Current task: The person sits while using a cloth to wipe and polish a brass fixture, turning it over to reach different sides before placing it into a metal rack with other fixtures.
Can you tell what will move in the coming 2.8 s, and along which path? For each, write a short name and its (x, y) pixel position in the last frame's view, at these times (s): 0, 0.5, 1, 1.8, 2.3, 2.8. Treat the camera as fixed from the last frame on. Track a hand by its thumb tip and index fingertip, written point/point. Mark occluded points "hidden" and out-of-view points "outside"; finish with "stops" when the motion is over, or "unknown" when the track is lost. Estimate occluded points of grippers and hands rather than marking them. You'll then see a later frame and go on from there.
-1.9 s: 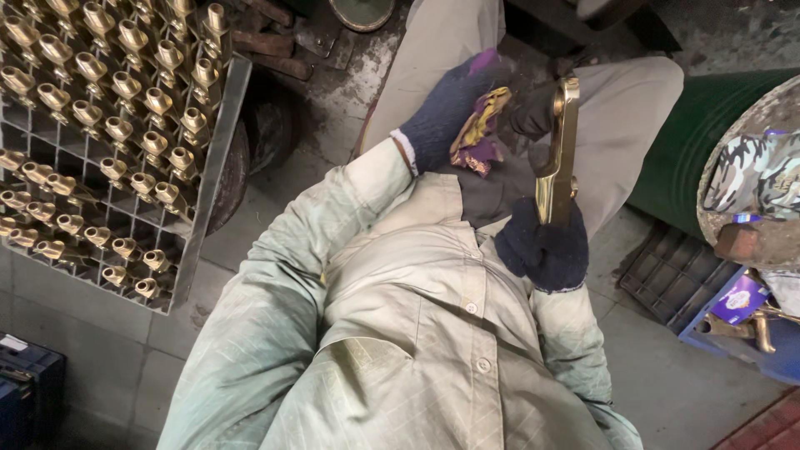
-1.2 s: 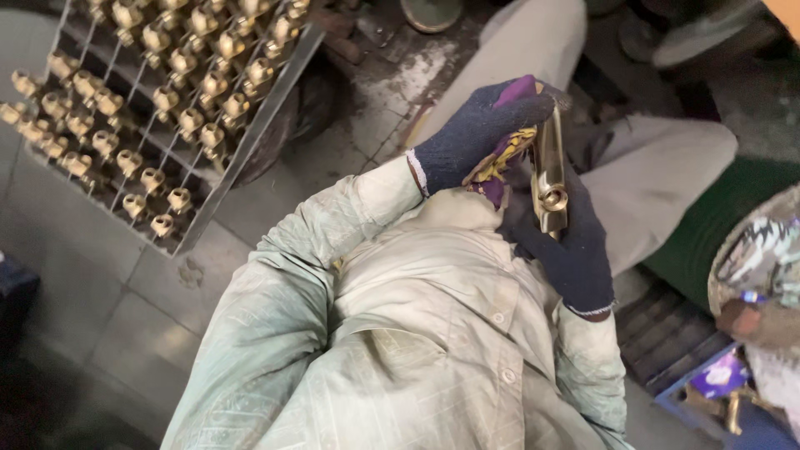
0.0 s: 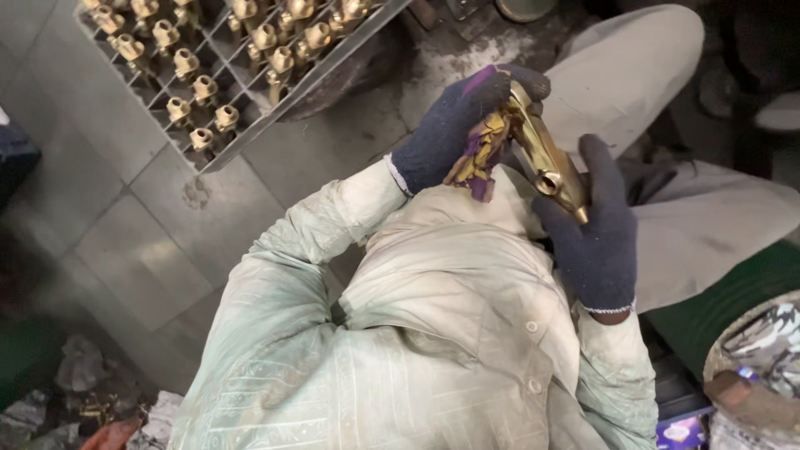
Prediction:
purple and yellow cloth: (482, 153) (459, 155) (464, 159) (476, 162) (490, 174) (531, 195)
brass fixture: (545, 153) (532, 145) (532, 140) (550, 150) (577, 176) (614, 170)
left hand: (507, 95)/(536, 85) (464, 81)/(497, 84) (486, 103)/(501, 98) (504, 111)/(526, 101) (539, 132)/(553, 131) (591, 151)/(596, 150)
right hand: (541, 204)/(585, 144) (543, 178)/(617, 128) (543, 177)/(583, 131) (570, 179)/(556, 168) (576, 211)/(608, 160) (591, 181)/(626, 153)

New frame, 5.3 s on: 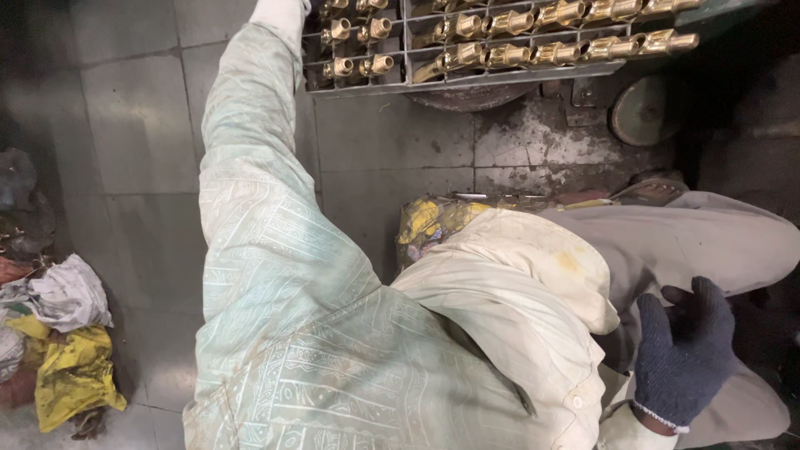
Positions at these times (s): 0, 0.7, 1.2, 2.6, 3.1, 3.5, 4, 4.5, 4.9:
purple and yellow cloth: hidden hidden hidden (595, 326) (593, 327) (597, 345) (586, 288) (650, 346) hidden
brass fixture: hidden hidden hidden (656, 405) (659, 408) (689, 434) (645, 407) (642, 392) (649, 416)
right hand: (641, 300)/(691, 292) (642, 304)/(691, 290) (694, 333)/(710, 300) (618, 421)/outside (629, 419)/outside outside (606, 384)/(640, 380) (595, 371)/(646, 366) (627, 377)/(673, 379)

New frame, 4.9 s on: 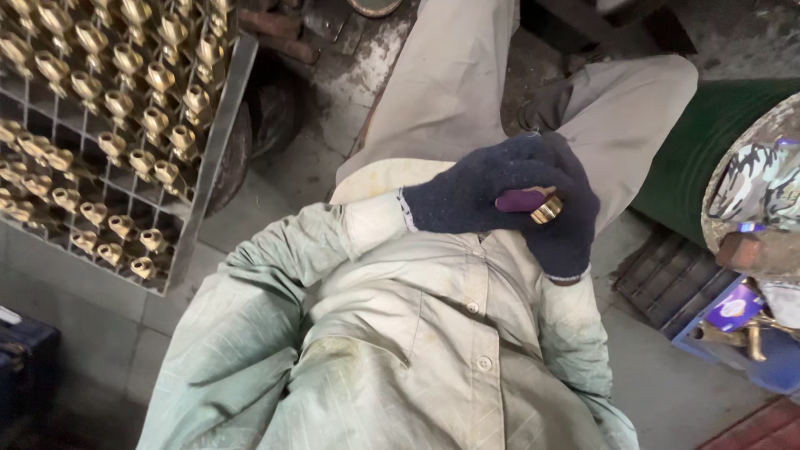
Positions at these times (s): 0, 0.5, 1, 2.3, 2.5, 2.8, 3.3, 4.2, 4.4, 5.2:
purple and yellow cloth: hidden hidden hidden hidden (479, 206) (496, 180) (519, 144) (514, 144) (509, 145) (484, 146)
brass fixture: (545, 209) (557, 189) (534, 186) (516, 174) (518, 175) (518, 169) (552, 89) (560, 82) (556, 84) (533, 93)
left hand: (537, 225)/(566, 182) (562, 200)/(583, 168) (536, 191)/(551, 167) (533, 195)/(542, 165) (532, 198)/(541, 170) (535, 192)/(548, 156) (559, 113)/(561, 82) (565, 103)/(563, 65) (558, 106)/(553, 71) (536, 108)/(530, 91)
right hand: (513, 196)/(528, 163) (523, 165)/(522, 169) (498, 170)/(503, 168) (521, 161)/(548, 137) (528, 164)/(552, 143) (514, 167)/(543, 142) (537, 109)/(556, 86) (521, 108)/(531, 100) (512, 114)/(521, 111) (481, 117)/(494, 106)

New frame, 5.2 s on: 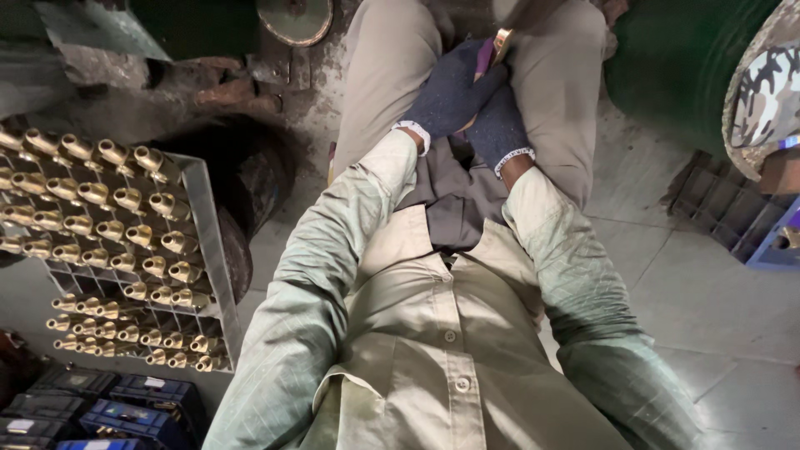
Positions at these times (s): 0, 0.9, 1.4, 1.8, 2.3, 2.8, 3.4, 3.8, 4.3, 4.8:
purple and yellow cloth: (465, 125) (481, 128) hidden hidden hidden hidden (482, 88) (479, 89) (476, 97) (478, 98)
brass fixture: (501, 46) (547, 45) (532, 161) (529, 150) (548, 137) (561, 100) (522, 46) (514, 57) (516, 66) (518, 78)
left hand: (504, 68)/(494, 50) (531, 90)/(532, 56) (543, 171)/(566, 133) (543, 164)/(567, 124) (554, 163)/(571, 126) (535, 144)/(554, 99) (510, 31)/(522, 25) (517, 23)/(516, 36) (515, 45)/(522, 40) (509, 46)/(511, 68)
right hand: (458, 89)/(469, 70) (486, 115)/(486, 100) (519, 144)/(523, 126) (519, 135)/(525, 115) (511, 145)/(513, 135) (517, 139)/(525, 104) (499, 77)/(507, 51) (493, 81)/(493, 73) (502, 79)/(498, 74) (498, 112)/(502, 81)

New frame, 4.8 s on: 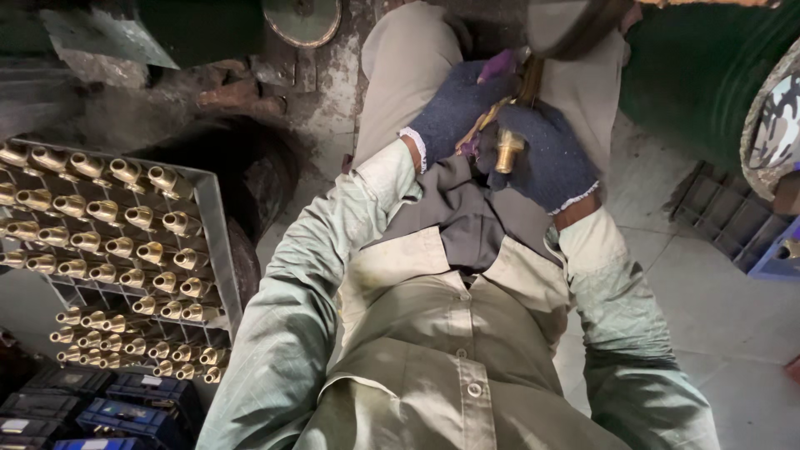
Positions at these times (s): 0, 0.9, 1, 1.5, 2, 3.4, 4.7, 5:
purple and yellow cloth: (478, 130) (480, 223) (479, 241) (480, 238) (514, 217) (498, 98) (492, 85) (474, 229)
brass fixture: (519, 112) (537, 208) (537, 223) (527, 218) (533, 189) (536, 62) (528, 81) (528, 206)
left hand: (510, 80)/(511, 101) (523, 191)/(528, 167) (519, 214)/(541, 179) (513, 212)/(530, 176) (532, 232)/(533, 185) (533, 40)/(540, 44) (523, 43)/(529, 48) (505, 203)/(519, 182)
right hand: (499, 147)/(503, 116) (509, 235)/(494, 212) (502, 259)/(493, 222) (494, 256)/(487, 217) (504, 226)/(521, 195) (508, 95)/(520, 53) (528, 76)/(508, 77) (504, 257)/(494, 209)

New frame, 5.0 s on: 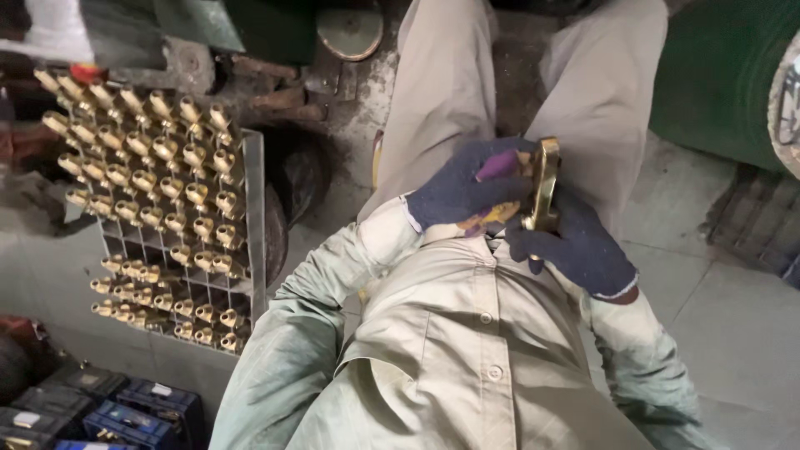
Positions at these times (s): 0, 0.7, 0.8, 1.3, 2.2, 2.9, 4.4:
purple and yellow cloth: (490, 217) (539, 167) (536, 163) (522, 142) hidden (517, 183) (460, 251)
brass fixture: (544, 194) (541, 127) (539, 136) (529, 175) (555, 181) (584, 162) (512, 181)
left hand: (520, 190)/(534, 173) (542, 138)/(529, 102) (565, 126)/(555, 80) (579, 97)/(585, 80) (572, 74)/(556, 48) (540, 130)/(563, 118) (493, 218)/(492, 185)
right hand: (519, 244)/(510, 198) (517, 181)/(540, 149) (518, 178)/(542, 143) (525, 209)/(534, 169) (543, 191)/(532, 167) (634, 182)/(574, 189) (486, 192)/(458, 159)

